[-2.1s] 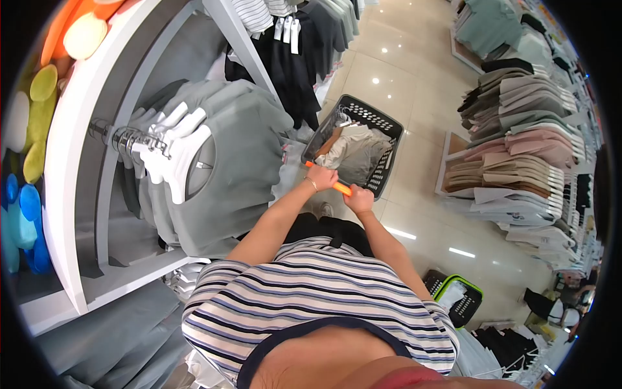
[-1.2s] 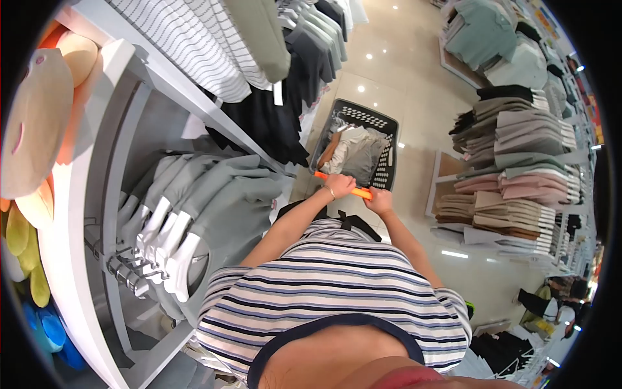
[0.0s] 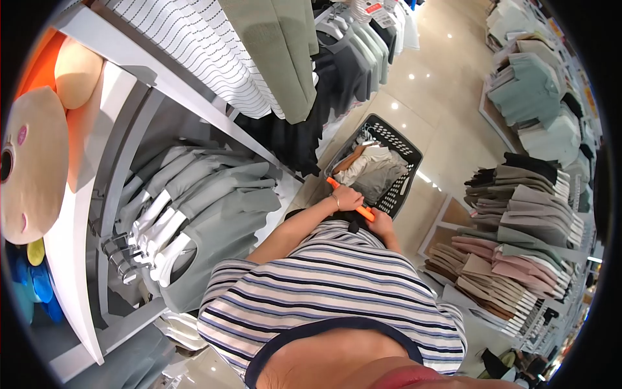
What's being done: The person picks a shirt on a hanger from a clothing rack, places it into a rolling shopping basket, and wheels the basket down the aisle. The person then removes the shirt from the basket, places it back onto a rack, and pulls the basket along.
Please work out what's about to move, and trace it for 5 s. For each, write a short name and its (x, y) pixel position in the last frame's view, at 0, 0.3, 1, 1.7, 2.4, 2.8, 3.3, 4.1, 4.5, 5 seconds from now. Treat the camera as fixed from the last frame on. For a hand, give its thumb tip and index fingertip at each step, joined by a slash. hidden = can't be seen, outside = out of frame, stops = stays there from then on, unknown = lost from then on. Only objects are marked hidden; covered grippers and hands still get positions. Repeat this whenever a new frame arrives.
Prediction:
black rolling shopping basket with orange handle: (374, 167) (376, 168) (380, 166) (384, 163) (383, 166) (384, 167) (387, 167) (380, 194) stops
black shirt on a white hanger: (304, 136) (304, 136) (304, 136) (304, 136) (304, 136) (311, 129) (316, 128) (388, 168) (425, 163) (415, 177)
left hand: (363, 199)/(354, 201) (363, 198)/(355, 200) (365, 195)/(360, 194) (365, 197)/(374, 191) (323, 142)/(313, 126) (312, 144)/(294, 134) (317, 142)/(301, 131) (408, 212)/(405, 195) (378, 149)/(390, 163) (410, 134)/(415, 124)
right hand: (366, 221)/(370, 213) (368, 220)/(372, 214) (373, 217)/(373, 202) (376, 216)/(381, 186) (374, 215)/(375, 203) (373, 214)/(375, 204) (373, 215)/(375, 204) (420, 175)/(426, 166) (462, 206)/(454, 195) (458, 217)/(452, 206)

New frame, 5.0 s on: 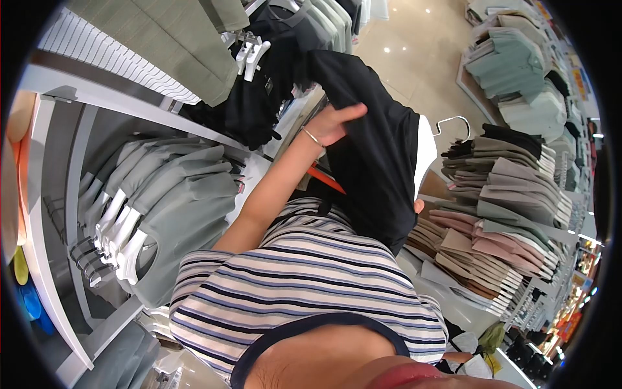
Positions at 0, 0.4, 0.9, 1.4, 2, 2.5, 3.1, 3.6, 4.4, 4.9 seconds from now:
black rolling shopping basket with orange handle: (326, 170) (326, 170) (326, 170) (326, 170) (331, 138) (338, 138) (332, 142) (336, 136) stops
black shirt on a white hanger: (374, 151) (376, 150) (380, 146) (378, 133) (353, 142) (353, 131) stops
left hand: (357, 101)/(368, 91) (342, 92)/(351, 105) (333, 102)/(337, 105) (341, 163)/(338, 169) (322, 166)/(316, 168) (311, 166)/(306, 164) (207, 179)/(191, 172) (208, 214)/(202, 212) (224, 195)/(211, 189) (209, 201)/(224, 200)
right hand: (424, 195)/(417, 182) (421, 197)/(415, 183) (415, 192)/(416, 177) (385, 117)/(398, 108) (343, 124)/(353, 123) (314, 165)/(315, 165) (295, 169)/(298, 158) (216, 204)/(206, 183) (215, 188)/(210, 193) (242, 181)/(248, 177)

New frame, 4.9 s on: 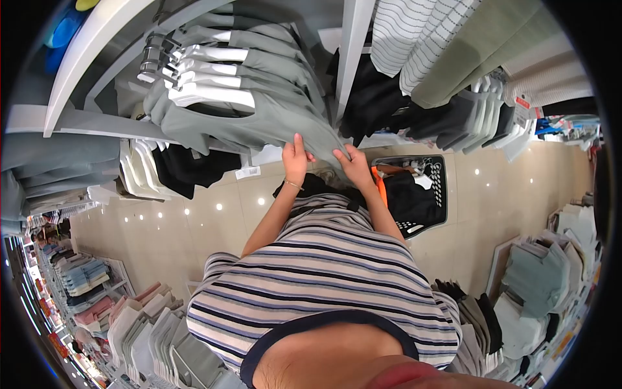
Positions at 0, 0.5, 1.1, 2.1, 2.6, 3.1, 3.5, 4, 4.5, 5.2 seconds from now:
black rolling shopping basket with orange handle: (410, 194) (410, 194) (410, 194) (418, 202) (424, 206) (433, 200) (448, 189) (466, 185) (484, 192) (506, 192)
left hand: (297, 135)/(306, 147) (329, 149)/(331, 155) (462, 92)/(434, 37) (428, 193)/(423, 189) (385, 228)/(383, 209) (395, 225)/(394, 208) (417, 208)/(416, 194) (435, 196)/(441, 190) (457, 200)/(462, 193) (487, 207)/(487, 197)
right hand: (335, 152)/(340, 154) (351, 166)/(354, 165) (360, 186)/(360, 189) (380, 228)/(386, 230) (382, 228)/(387, 225) (392, 219)/(396, 214) (413, 204)/(417, 201) (438, 198)/(442, 197) (459, 201)/(461, 201) (486, 207)/(489, 205)

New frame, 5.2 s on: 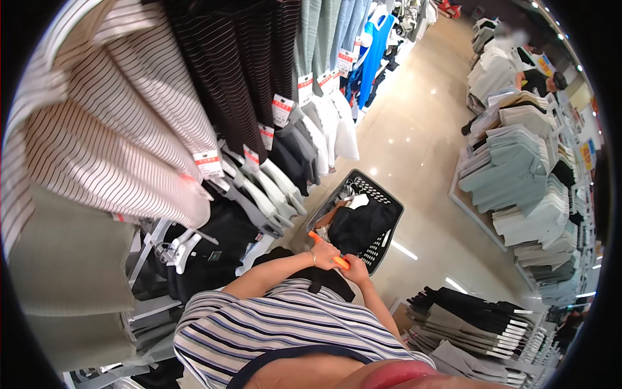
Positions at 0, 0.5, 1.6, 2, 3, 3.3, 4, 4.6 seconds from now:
black rolling shopping basket with orange handle: (358, 220) (371, 185) (400, 132) (407, 117) (413, 85) (417, 80) (422, 67) (426, 57)
left hand: (339, 269)/(333, 258) (362, 237)/(353, 230) (387, 167)/(387, 166) (397, 144)/(397, 142) (412, 106)/(411, 105) (413, 98)/(412, 98) (418, 81)/(416, 80) (422, 67)/(421, 67)
right hand: (340, 267)/(344, 260) (362, 236)/(369, 231) (395, 168)/(396, 165) (407, 146)/(405, 142) (420, 109)/(418, 107) (422, 99)/(420, 97) (425, 81)/(424, 80) (428, 69)/(427, 69)

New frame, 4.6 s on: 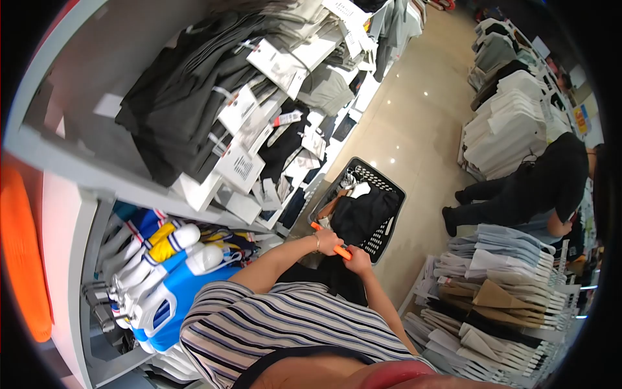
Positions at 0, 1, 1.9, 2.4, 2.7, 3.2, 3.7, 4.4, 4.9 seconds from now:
black rolling shopping basket with orange handle: (358, 209) (398, 150) (405, 108) (414, 90) (417, 80) (419, 65) (426, 56) (436, 51) (438, 46)
left hand: (335, 253)/(335, 247) (377, 192)/(376, 185) (408, 142)/(405, 138) (416, 121)/(412, 117) (415, 107)/(413, 103) (416, 82)/(414, 80) (420, 69)/(418, 67) (429, 60)/(427, 57) (435, 56)/(434, 55)
right hand: (345, 259)/(347, 252) (387, 193)/(387, 188) (413, 147)/(412, 143) (423, 121)/(421, 119) (424, 106)/(422, 104) (423, 85)/(422, 84) (427, 70)/(426, 69) (435, 61)/(434, 60) (441, 56)/(440, 55)

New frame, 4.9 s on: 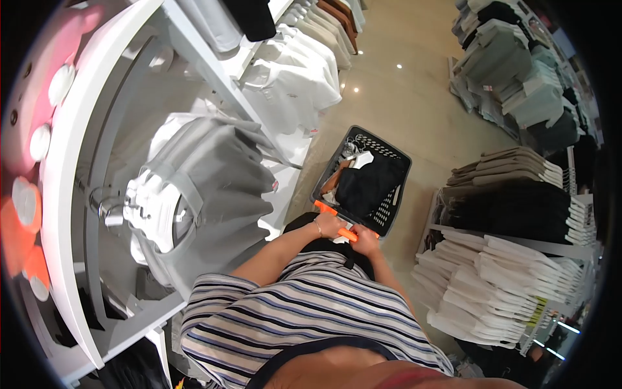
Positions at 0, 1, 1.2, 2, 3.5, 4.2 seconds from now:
black rolling shopping basket with orange handle: (362, 180) (396, 107) (399, 96) (396, 53) (402, 11) outside
left hand: (340, 234)/(340, 227) (382, 158)/(382, 149) (386, 144)/(385, 136) (397, 87)/(394, 81) (398, 27)/(396, 24) (404, 8)/(401, 6)
right hand: (351, 238)/(353, 232) (396, 160)/(395, 155) (401, 145)/(400, 140) (407, 86)/(407, 85) (406, 24)/(405, 24) (410, 7)/(410, 7)

